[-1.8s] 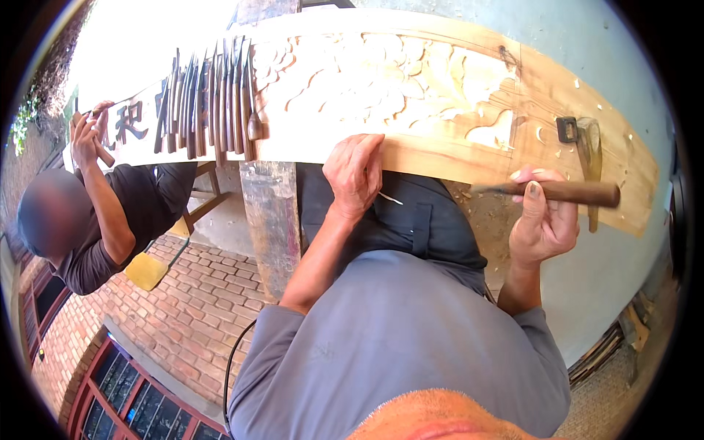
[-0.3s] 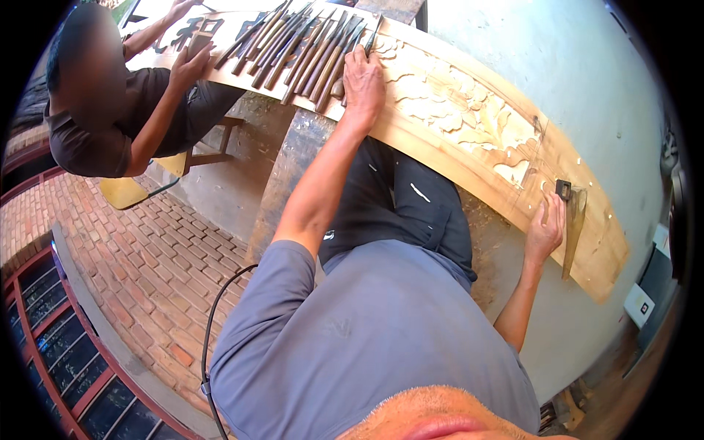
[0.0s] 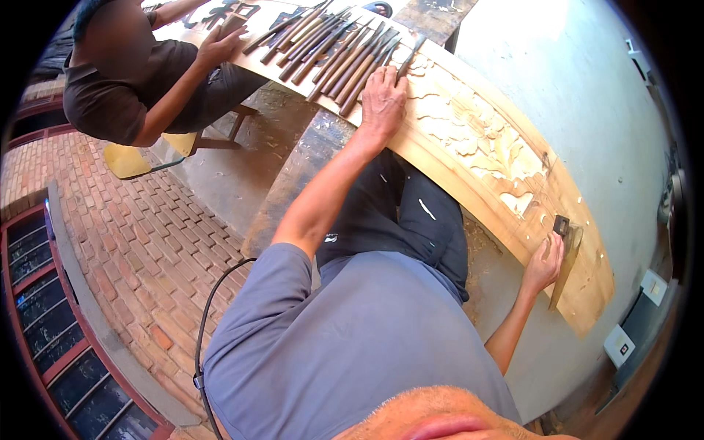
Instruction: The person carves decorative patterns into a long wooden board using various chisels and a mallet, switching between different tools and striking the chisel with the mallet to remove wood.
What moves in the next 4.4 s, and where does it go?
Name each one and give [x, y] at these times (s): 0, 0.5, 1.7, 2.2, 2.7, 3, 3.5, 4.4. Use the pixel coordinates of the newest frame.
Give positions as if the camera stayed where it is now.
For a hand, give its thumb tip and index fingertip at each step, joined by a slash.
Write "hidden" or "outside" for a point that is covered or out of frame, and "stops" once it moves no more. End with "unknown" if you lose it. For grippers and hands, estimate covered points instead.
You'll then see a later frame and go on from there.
long brown-handled chisel: hidden hidden [347, 64] [429, 106] [399, 87] [399, 95] [416, 96] [446, 86]
wooden mallet: [568, 262] [568, 262] [568, 262] [568, 262] [569, 256] [567, 256] [569, 255] [574, 241]
left hand: [399, 92]/[401, 80] [323, 77]/[319, 80] [279, 81]/[271, 69] [418, 105]/[408, 76] [430, 111]/[427, 100] [436, 109]/[433, 101] [444, 113]/[443, 108] [463, 113]/[459, 107]
right hand: [546, 243]/[551, 234] [505, 225]/[506, 218] [501, 220]/[503, 215] [517, 229]/[522, 220] [566, 246]/[581, 249] [562, 240]/[579, 250] [562, 242]/[580, 251] [591, 224]/[587, 220]

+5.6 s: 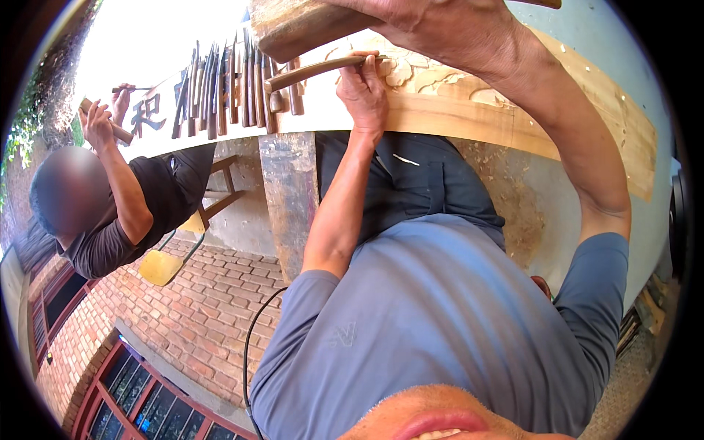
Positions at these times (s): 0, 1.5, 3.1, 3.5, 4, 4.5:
long brown-handled chisel: [328, 66] [306, 68] [365, 31] [324, 45] [336, 46] [371, 42]
wooden mallet: [341, 18] [446, 39] hidden [537, 12] [534, 20] [337, 41]
left hand: [370, 56]/[366, 55] [353, 54]/[350, 51] [381, 49]/[372, 50] [369, 49]/[362, 51] [376, 52]/[370, 51] [388, 54]/[382, 55]
right hand: outside [453, 21]/outside outside outside outside outside

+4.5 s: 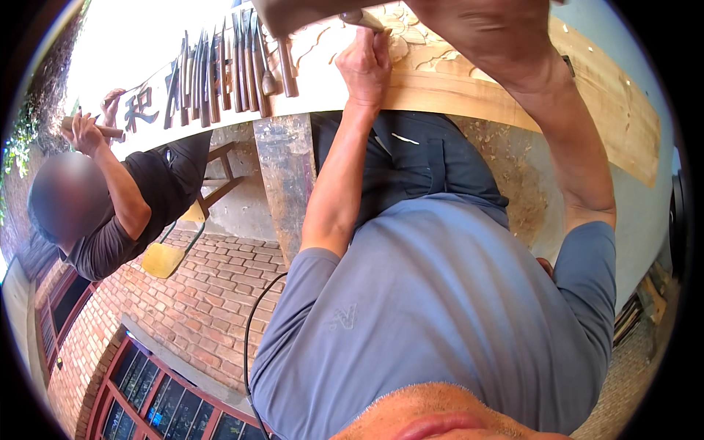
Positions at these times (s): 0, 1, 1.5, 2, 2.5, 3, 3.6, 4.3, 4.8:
long brown-handled chisel: [365, 20] [428, 108] [433, 106] [432, 104] [445, 52] [446, 86] [444, 42] [454, 35] [503, 87]
wooden mallet: [319, 9] [512, 89] [512, 89] [514, 89] [662, 188] [486, 113] hidden [610, 73] [552, 43]
left hand: [383, 31]/[377, 33] [404, 74]/[406, 65] [406, 74]/[407, 63] [404, 75]/[408, 62] [401, 51]/[402, 39] [478, 77]/[445, 77] [462, 11]/[433, 46] [480, 25]/[445, 49] [542, 80]/[495, 82]
right hand: outside [494, 85]/[499, 78] stops

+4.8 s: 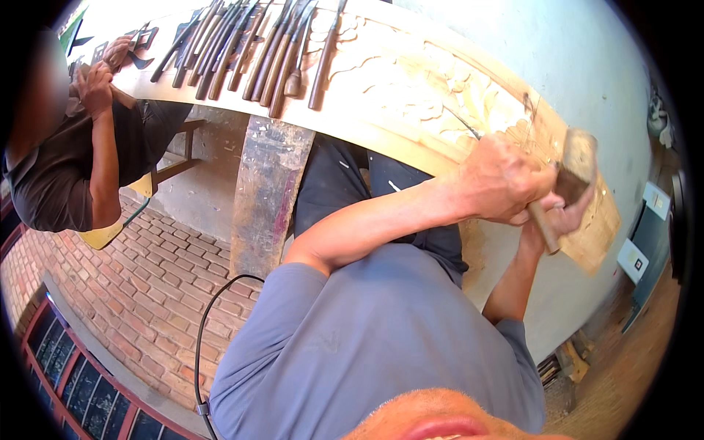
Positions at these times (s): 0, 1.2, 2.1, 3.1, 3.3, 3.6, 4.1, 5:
long brown-handled chisel: [523, 192] [333, 43] [385, 2] [527, 134] [529, 102] [522, 90] [521, 84] [515, 92]
wooden mallet: [574, 174] [494, 170] [493, 166] [563, 201] [563, 228] [570, 209] [590, 133] [589, 130]
left hand: [554, 200]/[519, 187] [384, 65]/[383, 56] [421, 29]/[415, 15] [518, 136]/[529, 119] [528, 109]/[531, 96] [524, 96]/[523, 88] [522, 92]/[519, 84] [519, 100]/[523, 92]
right hand: [555, 175]/[591, 163] [486, 166]/[506, 146] [486, 165]/[506, 146] [551, 199]/[571, 195] [569, 209]/[578, 209] [572, 190]/[582, 190] [579, 125]/[595, 122] [580, 119]/[591, 121]

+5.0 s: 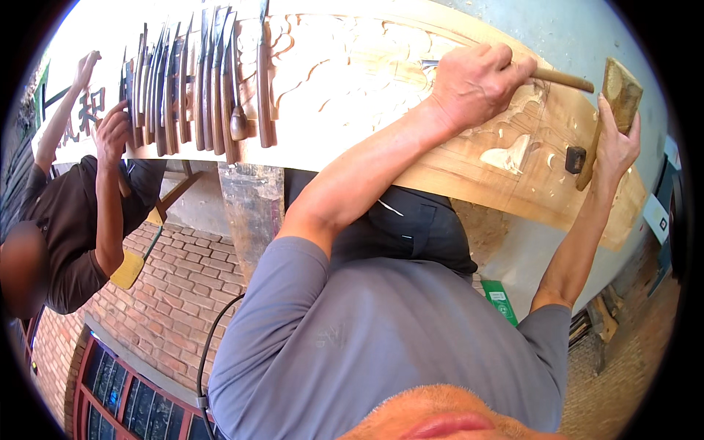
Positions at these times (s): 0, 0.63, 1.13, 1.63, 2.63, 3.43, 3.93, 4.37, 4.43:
long brown-handled chisel: [517, 70] [513, 48] [505, 27] [509, 56] [426, 29] [487, 22] [386, 21] [391, 24] [391, 24]
wooden mallet: [614, 110] [614, 102] [598, 36] [566, 76] [479, 165] [498, 181] [493, 175] stops
left hand: [523, 80]/[528, 69] [519, 57]/[521, 42] [500, 40]/[505, 22] [503, 65]/[521, 48] [392, 35]/[381, 34] [473, 32]/[476, 15] [393, 24]/[394, 17] stops
right hand: [603, 96]/[615, 97] [601, 83]/[613, 84] [580, 32]/[595, 22] unknown

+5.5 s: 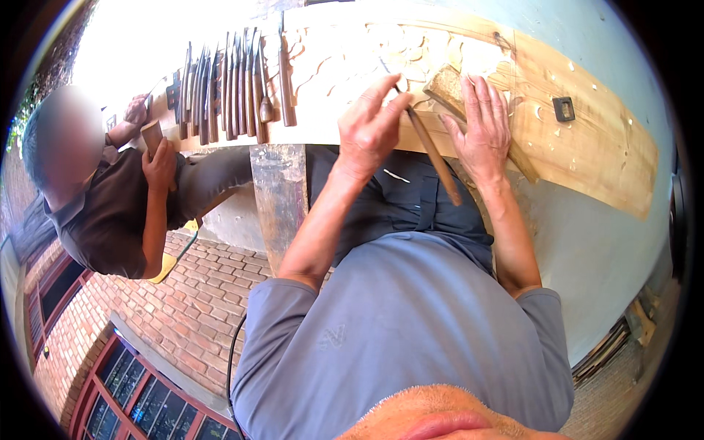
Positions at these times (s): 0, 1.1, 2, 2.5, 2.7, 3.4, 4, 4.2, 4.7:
long brown-handled chisel: [424, 136] [574, 121] [574, 134] stops
wooden mallet: [471, 114] [485, 110] [482, 101] [481, 98] [484, 99] [486, 97] [479, 96] [481, 98] [474, 97]
slim dark chisel: hidden hidden hidden hidden hidden hidden [196, 100] [199, 94] [178, 105]
left hand: [395, 102]/[406, 93] [289, 102]/[283, 98] [275, 114]/[261, 108] [275, 118]/[260, 112] [262, 110]/[251, 112] [212, 109]/[208, 111] [205, 118]/[200, 122] [211, 119]/[205, 120] [188, 133]/[182, 132]
right hand: [446, 115]/[469, 79] [569, 128]/[576, 130] [499, 129]/[508, 116] [497, 127]/[506, 112] [499, 129]/[507, 115] [493, 126]/[503, 111] [490, 125]/[502, 109] stops

